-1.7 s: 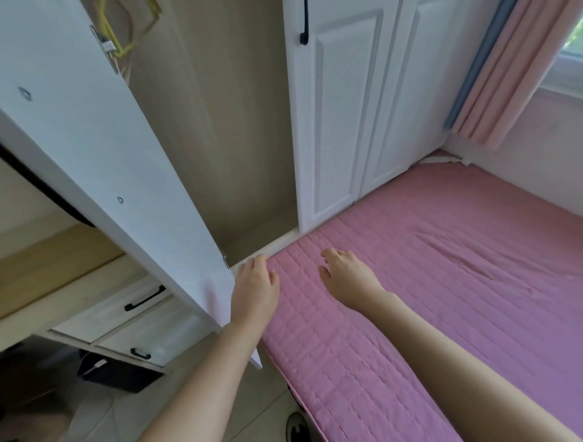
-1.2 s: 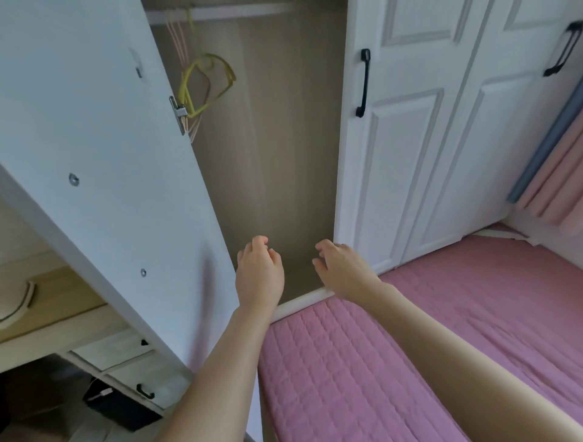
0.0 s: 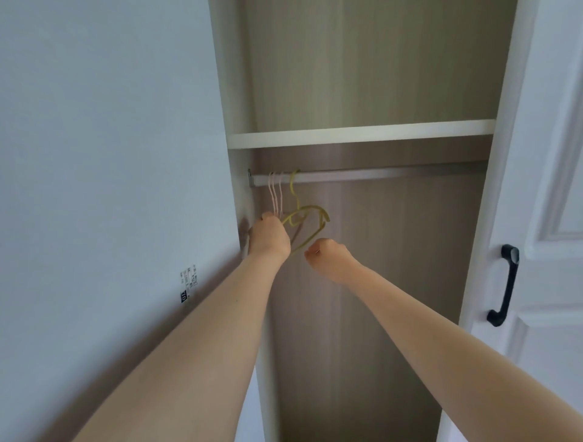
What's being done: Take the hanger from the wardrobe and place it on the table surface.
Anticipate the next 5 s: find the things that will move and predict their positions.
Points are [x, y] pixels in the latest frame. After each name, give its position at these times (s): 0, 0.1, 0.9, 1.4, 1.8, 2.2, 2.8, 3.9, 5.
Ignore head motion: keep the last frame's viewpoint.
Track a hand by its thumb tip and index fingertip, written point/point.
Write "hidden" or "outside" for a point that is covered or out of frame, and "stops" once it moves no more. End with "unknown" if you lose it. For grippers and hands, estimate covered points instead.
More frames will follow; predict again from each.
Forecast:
bunch of pink and yellow hangers: [293, 228] [293, 231] [292, 245] [300, 246] [310, 240] [322, 233] [345, 268] outside hidden
left hand: [269, 232]/[266, 223] [268, 234]/[263, 229] [280, 247]/[286, 246] [282, 244]/[287, 243] [277, 234]/[282, 229] [275, 235]/[279, 225] [308, 267]/[311, 263] outside unknown
right hand: [311, 250]/[313, 257] [305, 242]/[307, 252] [289, 232]/[290, 235] [292, 232]/[295, 234] [307, 224]/[306, 228] [323, 218]/[320, 221] [349, 251]/[345, 258] outside unknown

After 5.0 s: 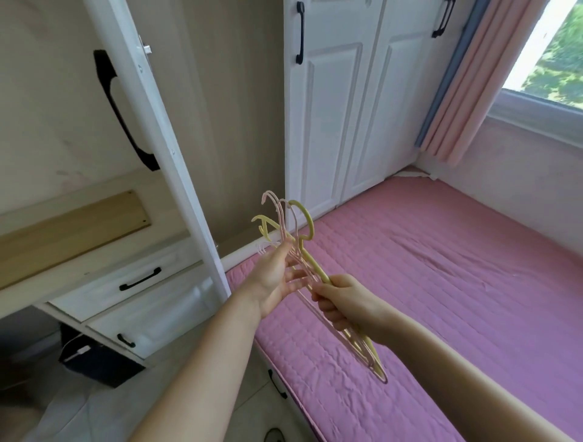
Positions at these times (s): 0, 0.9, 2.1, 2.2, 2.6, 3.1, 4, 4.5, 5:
bunch of pink and yellow hangers: [312, 278] [260, 238] [255, 178] [267, 174] [315, 155] [350, 121] [330, 77] [314, 70] [309, 71]
white wardrobe door with black handle: [155, 128] [155, 128] [147, 103] [155, 98] [193, 76] [228, 56] [218, 48] [211, 46] [209, 44]
left hand: [294, 240]/[309, 246] [157, 214]/[167, 213] [164, 132]/[170, 111] [179, 137]/[186, 115] [252, 136]/[248, 106] [289, 125]/[292, 87] [257, 85]/[269, 52] [252, 83]/[263, 51] [247, 77]/[259, 49]
right hand: [311, 284]/[316, 299] [231, 242]/[239, 265] [207, 186]/[215, 194] [217, 183]/[228, 196] [271, 160]/[283, 171] [310, 123]/[317, 132] [290, 88]/[302, 85] [271, 81]/[288, 73] [268, 84]/[282, 73]

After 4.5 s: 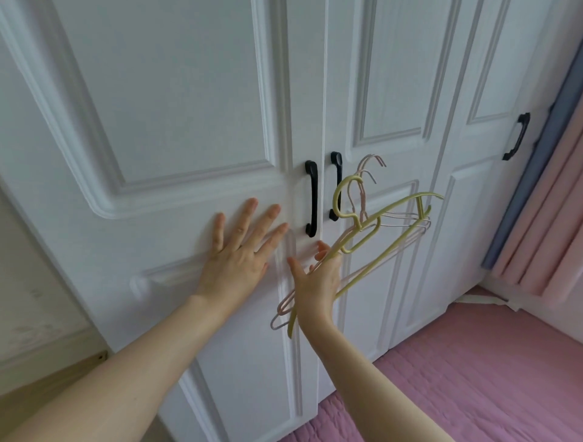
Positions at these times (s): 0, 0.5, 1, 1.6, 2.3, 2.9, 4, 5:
bunch of pink and yellow hangers: [360, 242] [350, 235] [345, 238] [320, 381] hidden outside outside [36, 360]
left hand: [261, 257]/[280, 218] [255, 247]/[274, 213] [245, 261]/[276, 223] [183, 387]/[209, 337] outside outside outside [36, 340]/[31, 351]
right hand: [291, 256]/[317, 243] [287, 252]/[309, 237] [300, 261]/[311, 250] [288, 397]/[287, 425] unknown

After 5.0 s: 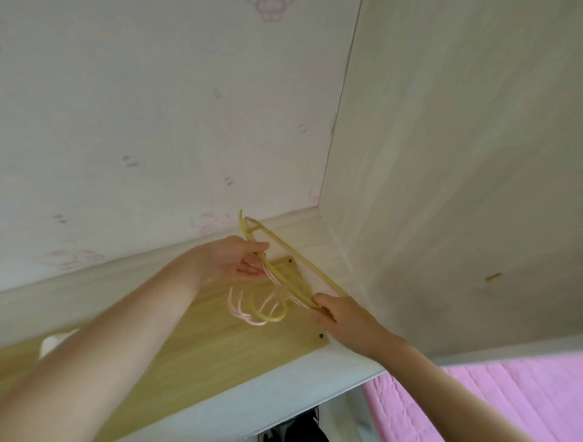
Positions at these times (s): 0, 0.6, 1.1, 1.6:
bunch of pink and yellow hangers: [284, 273] [305, 274] [317, 271] [318, 274]
left hand: [272, 249]/[268, 259] [291, 254]/[292, 262] [305, 248]/[295, 249] [304, 255]/[296, 250]
right hand: [309, 310]/[320, 320] [309, 313]/[315, 313] [323, 313]/[317, 303] [319, 311]/[322, 304]

